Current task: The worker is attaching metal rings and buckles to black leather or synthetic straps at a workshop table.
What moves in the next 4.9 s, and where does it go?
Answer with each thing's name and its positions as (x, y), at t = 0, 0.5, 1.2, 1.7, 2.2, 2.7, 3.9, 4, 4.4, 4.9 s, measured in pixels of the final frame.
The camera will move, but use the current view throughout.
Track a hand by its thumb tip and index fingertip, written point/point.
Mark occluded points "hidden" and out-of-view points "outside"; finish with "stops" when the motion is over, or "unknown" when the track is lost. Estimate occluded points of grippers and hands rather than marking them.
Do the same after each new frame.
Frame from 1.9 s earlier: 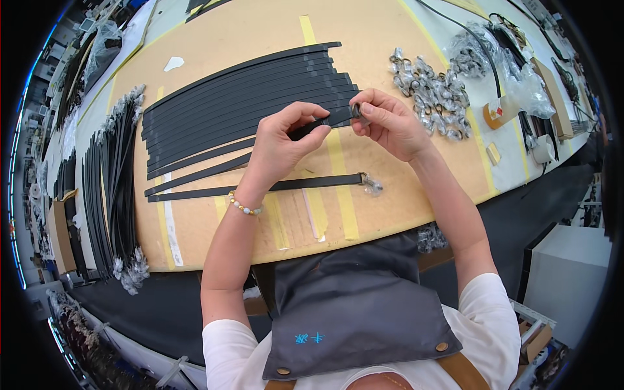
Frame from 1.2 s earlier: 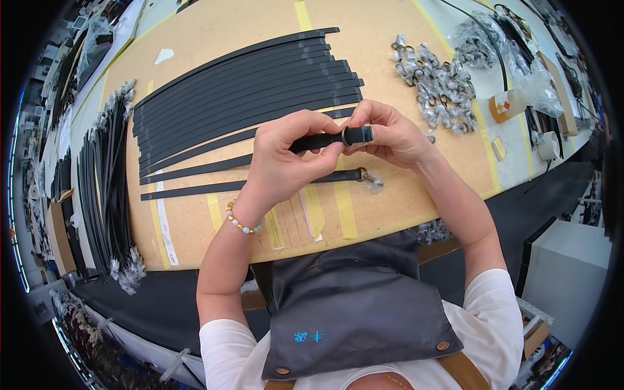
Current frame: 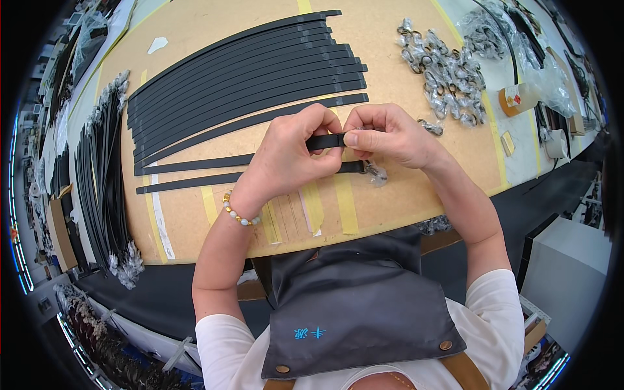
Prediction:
black strap: (249, 121) (249, 121) (249, 121) (249, 121) (249, 121) (249, 121) (229, 143) (231, 141) (229, 147) (226, 147)
plastic-wrapped metal ring clasp: hidden (365, 132) (360, 138) (358, 139) (369, 148) (377, 155) stops
plastic-wrapped metal ring clasp: (430, 127) (430, 127) (430, 127) (430, 127) (430, 127) (431, 130) (413, 139) (418, 140) (398, 149) (398, 129)
left hand: (336, 149)/(331, 136) (337, 151)/(332, 139) (336, 153)/(342, 132) (327, 154)/(340, 124) (331, 147)/(338, 129) (338, 124)/(337, 107) (333, 120)/(328, 107) (331, 119)/(326, 106) (326, 121)/(320, 110) (326, 117)/(321, 104)
right hand: (346, 139)/(351, 144) (346, 140)/(351, 147) (343, 145)/(351, 147) (349, 147)/(350, 157) (338, 147)/(345, 162) (438, 125)/(437, 115) (420, 135)/(421, 121) (421, 140)/(422, 126) (401, 147)/(401, 131) (393, 133)/(393, 121)

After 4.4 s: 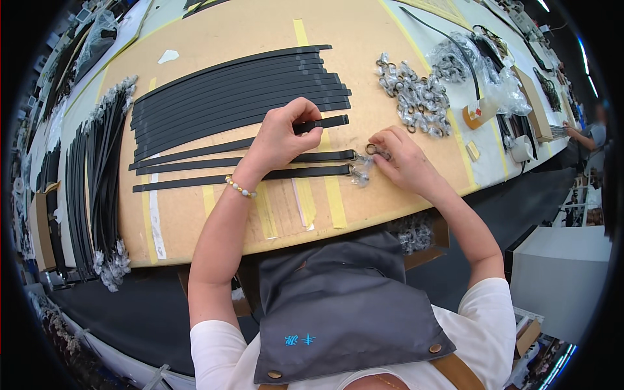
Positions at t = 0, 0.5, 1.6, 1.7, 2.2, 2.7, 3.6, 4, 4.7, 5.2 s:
black strap: (239, 144) (237, 143) (254, 136) (255, 135) (255, 142) (255, 143) (255, 143) (257, 144) (259, 141) (254, 151)
plastic-wrapped metal ring clasp: (377, 150) (377, 131) (340, 134) (341, 134) hidden hidden hidden (350, 140) (358, 149) (364, 155)
left hand: (319, 130)/(314, 122) (320, 126)/(316, 116) (330, 142)/(331, 130) (330, 145)/(333, 132) (330, 151)/(328, 135) (327, 151)/(325, 139) (327, 151)/(325, 139) (328, 152)/(330, 136) (322, 137)/(323, 134) (327, 147)/(325, 144)
right hand: (379, 154)/(379, 140) (373, 140)/(373, 131) (349, 130)/(339, 124) (349, 134)/(339, 128) (337, 143)/(337, 145) (336, 139)/(339, 145) (333, 142)/(336, 149) (330, 141)/(334, 148) (337, 130)/(341, 136) (374, 85)/(375, 79)

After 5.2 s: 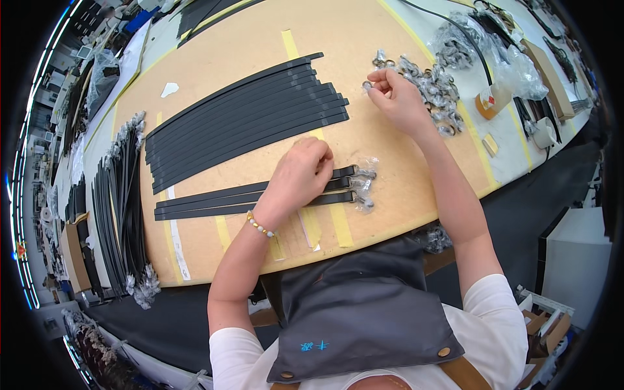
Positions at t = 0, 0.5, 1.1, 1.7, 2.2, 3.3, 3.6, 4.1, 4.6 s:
black strap: (248, 146) (245, 165) (241, 168) (243, 171) (247, 171) (250, 180) stops
plastic-wrapped metal ring clasp: (369, 87) (361, 94) (355, 106) (345, 124) (333, 141) hidden hidden hidden hidden
left hand: (329, 165)/(326, 162) (328, 150)/(319, 142) (316, 134)/(309, 123) (320, 138)/(314, 129) (324, 149)/(317, 138) (330, 161)/(322, 150) (330, 161)/(323, 151) (331, 164)/(325, 153) (326, 164)/(323, 141)
right hand: (370, 90)/(372, 82) (362, 93)/(352, 90) (357, 101)/(357, 97) (348, 125)/(355, 116) (349, 133)/(339, 127) (334, 150)/(340, 155) (334, 151)/(340, 155) (332, 155)/(338, 159) (335, 143)/(343, 158)

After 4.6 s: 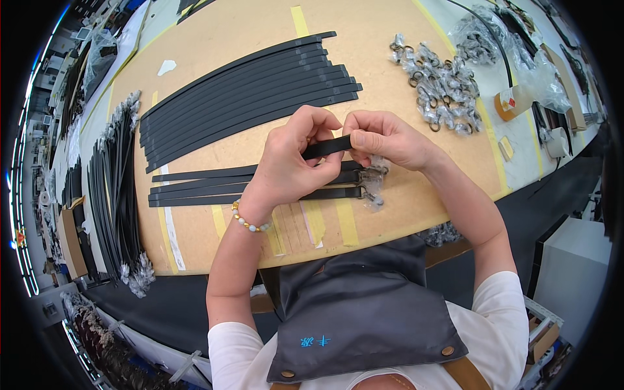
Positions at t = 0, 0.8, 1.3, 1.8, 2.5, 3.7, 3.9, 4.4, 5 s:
black strap: (252, 171) (256, 165) (239, 174) stops
black strap: (249, 124) (249, 124) (249, 141) (246, 147) (243, 155) (253, 163) stops
plastic-wrapped metal ring clasp: hidden (422, 79) (390, 92) (367, 99) (342, 112) (349, 142) (347, 142) hidden hidden
left hand: (336, 156)/(334, 131) (332, 138)/(338, 134) (332, 127)/(321, 120) (329, 117)/(323, 107) (334, 121)/(328, 110) (343, 152)/(336, 138) (341, 153)/(335, 139) (341, 153)/(335, 140) (343, 152)/(344, 135)
right hand: (349, 135)/(356, 151) (420, 73)/(430, 76) (385, 76)/(387, 83) (372, 86)/(352, 85) (360, 113)/(343, 83) (347, 142)/(353, 145) stops

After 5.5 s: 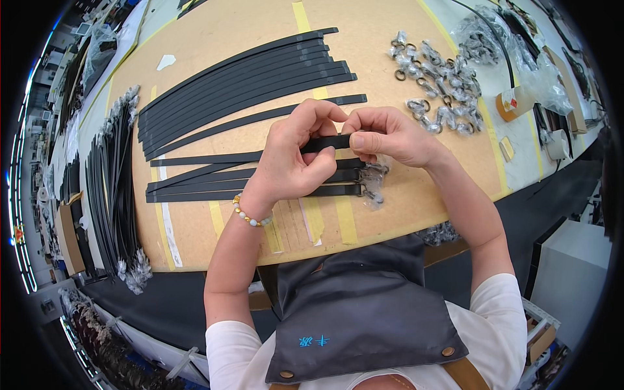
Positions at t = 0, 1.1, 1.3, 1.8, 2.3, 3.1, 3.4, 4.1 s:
black strap: (253, 157) (235, 156) stops
black strap: (251, 119) (248, 119) (247, 120) (235, 139) (239, 144) (245, 145) (252, 142) (254, 147)
plastic-wrapped metal ring clasp: hidden (384, 78) (387, 75) (373, 82) (372, 100) (354, 113) (361, 120) hidden
left hand: (325, 148)/(338, 119) (331, 113)/(328, 102) (335, 107)/(329, 98) (324, 103)/(318, 93) (333, 116)/(329, 102) (344, 123)/(340, 109) (348, 130)/(348, 117) (350, 140)/(342, 123)
right hand: (349, 139)/(353, 144) (399, 79)/(388, 69) (400, 73)/(388, 62) (378, 86)/(371, 78) (376, 95)/(367, 90) (373, 106)/(357, 100) (374, 114)/(360, 110) (356, 126)/(357, 133)

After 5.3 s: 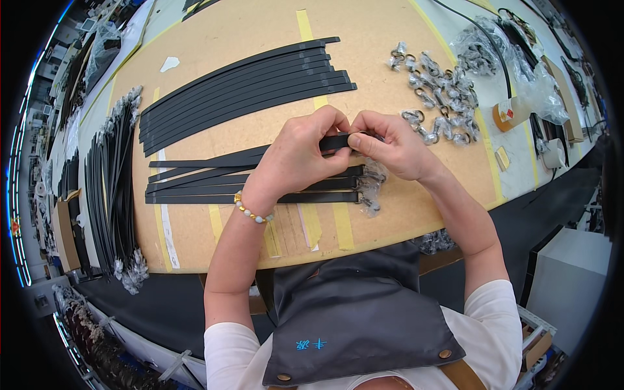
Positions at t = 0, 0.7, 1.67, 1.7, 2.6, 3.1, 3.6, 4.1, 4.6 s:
black strap: (253, 155) (253, 155) (246, 138) (246, 139) (223, 155) stops
black strap: (245, 111) (245, 111) (245, 111) (245, 111) (247, 126) (237, 121) (245, 136) (219, 155) (251, 142)
black strap: (243, 103) (243, 103) (243, 103) (243, 103) (244, 117) (237, 115) (245, 111) stops
plastic-wrapped metal ring clasp: hidden hidden hidden hidden (387, 93) (378, 87) (369, 99) (359, 115) (357, 131)
left hand: (344, 150)/(340, 135) (344, 150)/(343, 137) (316, 124)/(311, 117) (315, 124)/(310, 119) (329, 115)/(319, 108) (317, 105)/(312, 101) (333, 115)/(330, 102) (343, 123)/(341, 110) (345, 137)/(346, 125)
right hand: (350, 140)/(353, 145) (353, 141)/(355, 152) (398, 103)/(400, 92) (402, 105)/(404, 94) (390, 86)/(387, 85) (387, 86)/(380, 77) (380, 96)/(368, 83) (370, 114)/(359, 100) (369, 121)/(356, 114)

